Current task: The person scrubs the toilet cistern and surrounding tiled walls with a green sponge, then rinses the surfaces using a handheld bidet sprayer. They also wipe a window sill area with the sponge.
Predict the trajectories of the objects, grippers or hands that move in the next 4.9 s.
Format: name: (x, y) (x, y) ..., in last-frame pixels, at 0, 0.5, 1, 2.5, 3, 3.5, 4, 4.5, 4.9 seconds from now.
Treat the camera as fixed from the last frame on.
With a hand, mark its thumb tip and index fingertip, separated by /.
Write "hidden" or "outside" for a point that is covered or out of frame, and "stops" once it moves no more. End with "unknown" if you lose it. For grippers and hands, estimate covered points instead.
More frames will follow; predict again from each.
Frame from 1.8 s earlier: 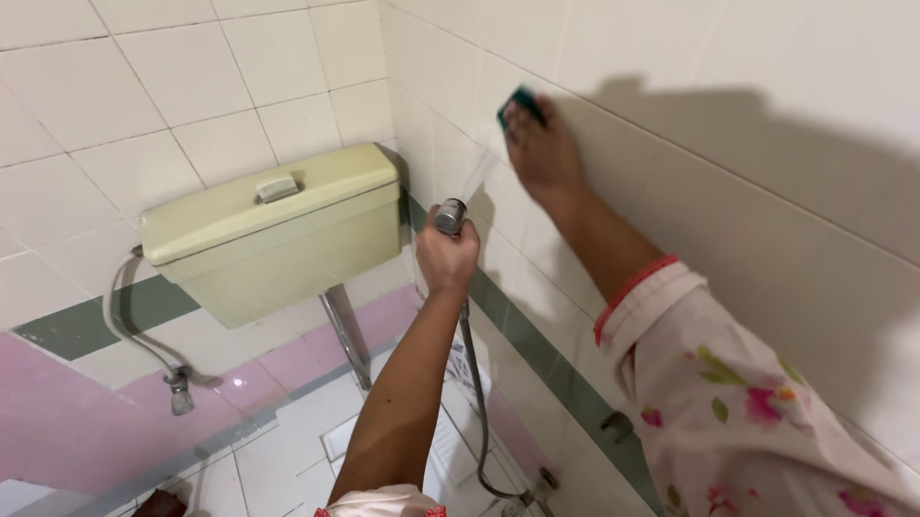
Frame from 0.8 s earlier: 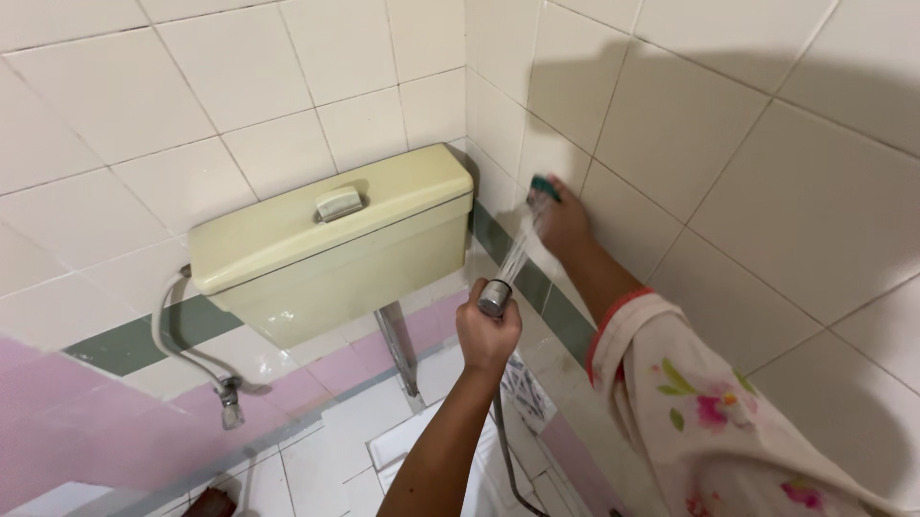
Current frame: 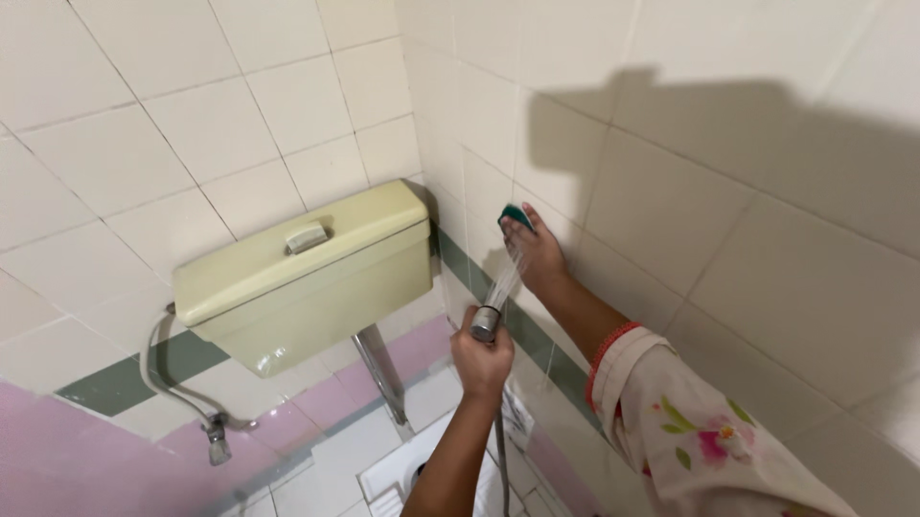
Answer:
green scouring sponge: (515, 218) (547, 266) (581, 291) (613, 305) (593, 339) (595, 326) (589, 339) (574, 347) (570, 342)
chrome handheld bidet sprayer: (484, 326) (499, 350) (520, 389) (546, 395) (553, 398) (551, 403) (540, 440) (491, 433) (505, 448)
left hand: (496, 321)/(492, 321) (514, 351)/(509, 348) (535, 393)/(526, 387) (564, 402)/(554, 402) (570, 402)/(556, 397) (567, 408)/(556, 407) (554, 444)/(546, 439) (506, 438)/(498, 433) (517, 450)/(508, 446)
right hand: (528, 244)/(518, 223) (549, 306)/(550, 289) (584, 335)/(572, 303) (614, 355)/(601, 317) (594, 380)/(587, 350) (593, 375)/(586, 341) (593, 390)/(583, 353) (588, 396)/(583, 370) (573, 381)/(573, 364)

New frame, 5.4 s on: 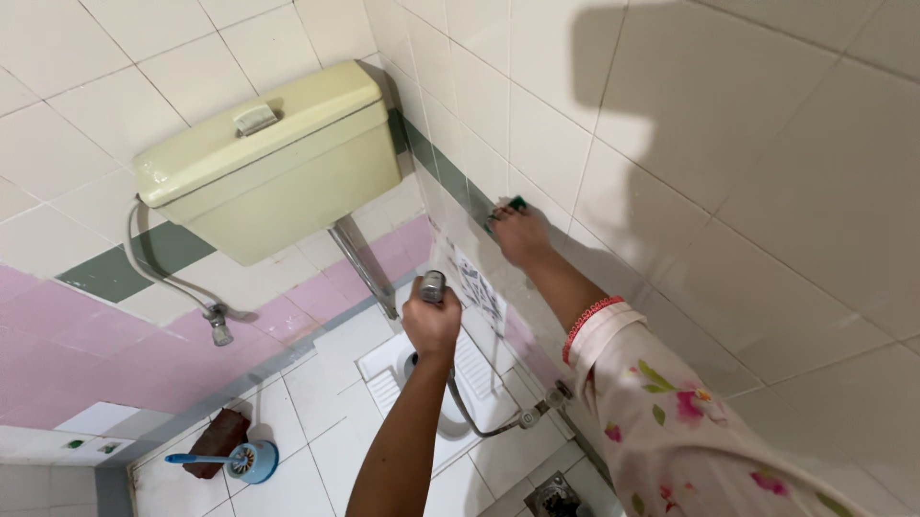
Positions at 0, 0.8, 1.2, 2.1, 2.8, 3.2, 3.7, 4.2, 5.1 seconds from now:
green scouring sponge: (512, 207) (502, 257) (504, 291) (612, 367) (625, 394) (598, 382) (500, 391) (334, 461) (211, 436)
chrome handheld bidet sprayer: (433, 289) (423, 343) (417, 388) (577, 337) (596, 327) (583, 355) stops
left hand: (447, 289)/(441, 286) (448, 320)/(439, 327) (445, 369)/(437, 377) (581, 349)/(575, 339) (604, 341)/(585, 324) (531, 411)/(523, 386) (435, 500)/(427, 482) outside/(307, 498) (231, 490)/(213, 450)
right hand: (506, 233)/(495, 226) (509, 256)/(507, 247) (518, 289)/(511, 273) (629, 375)/(627, 355) (641, 404)/(637, 387) (626, 379)/(615, 376) (517, 375)/(509, 375) (354, 434)/(351, 425) (257, 411)/(254, 408)

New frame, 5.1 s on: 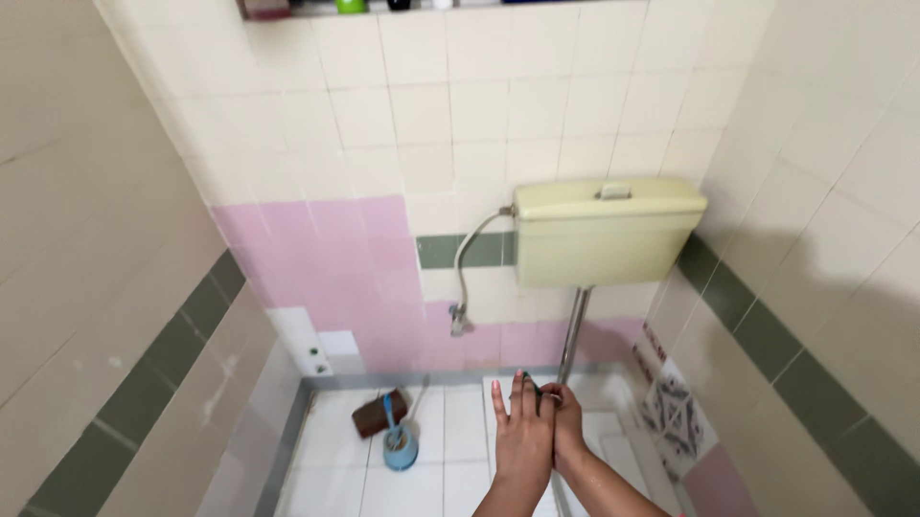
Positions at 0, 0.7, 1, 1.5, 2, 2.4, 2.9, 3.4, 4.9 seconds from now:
green scouring sponge: (535, 388) (545, 323) (517, 217) outside (461, 5) (464, 3) outside hidden hidden
left hand: (538, 436)/(540, 396) (540, 350)/(543, 310) (508, 278)/(506, 239) (471, 153)/(475, 111) (447, 55)/(445, 24) (445, 63)/(443, 35) (441, 103)/(444, 69) (500, 282)/(508, 257) outside/(677, 503)
right hand: (545, 395)/(540, 393) (545, 316)/(544, 313) (532, 215)/(532, 202) outside (482, 10)/(482, 0) (490, 13)/(482, 7) (455, 96)/(461, 83) (506, 282)/(513, 269) outside

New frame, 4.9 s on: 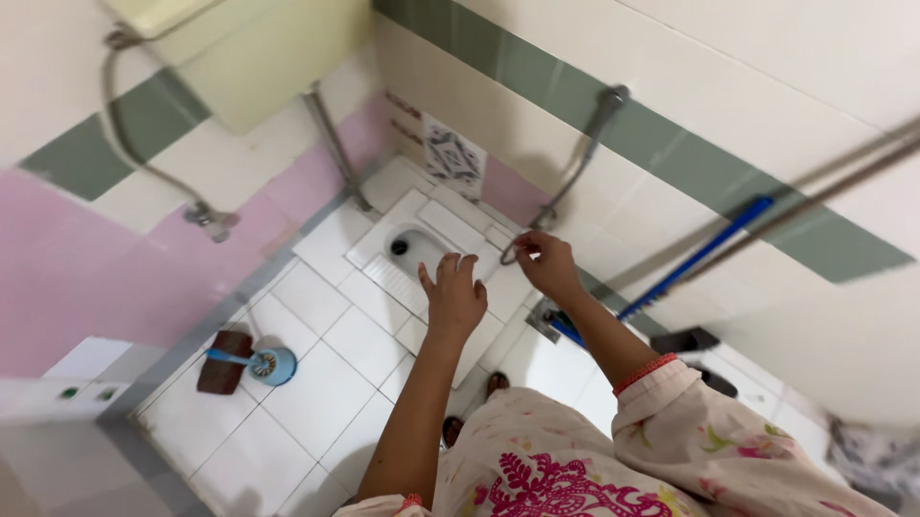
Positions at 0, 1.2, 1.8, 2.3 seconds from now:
blue floor squeegee: (683, 267) (683, 267) (677, 264) (625, 299)
wooden-handled mop: (776, 218) (776, 218) (806, 178) (836, 175)
left hand: (478, 287)/(474, 260) (676, 255)/(675, 242) (705, 242)/(691, 226) (636, 284)/(632, 269)
right hand: (520, 252)/(516, 244) (719, 253)/(722, 251) (730, 245)/(746, 232) (728, 220)/(728, 231)

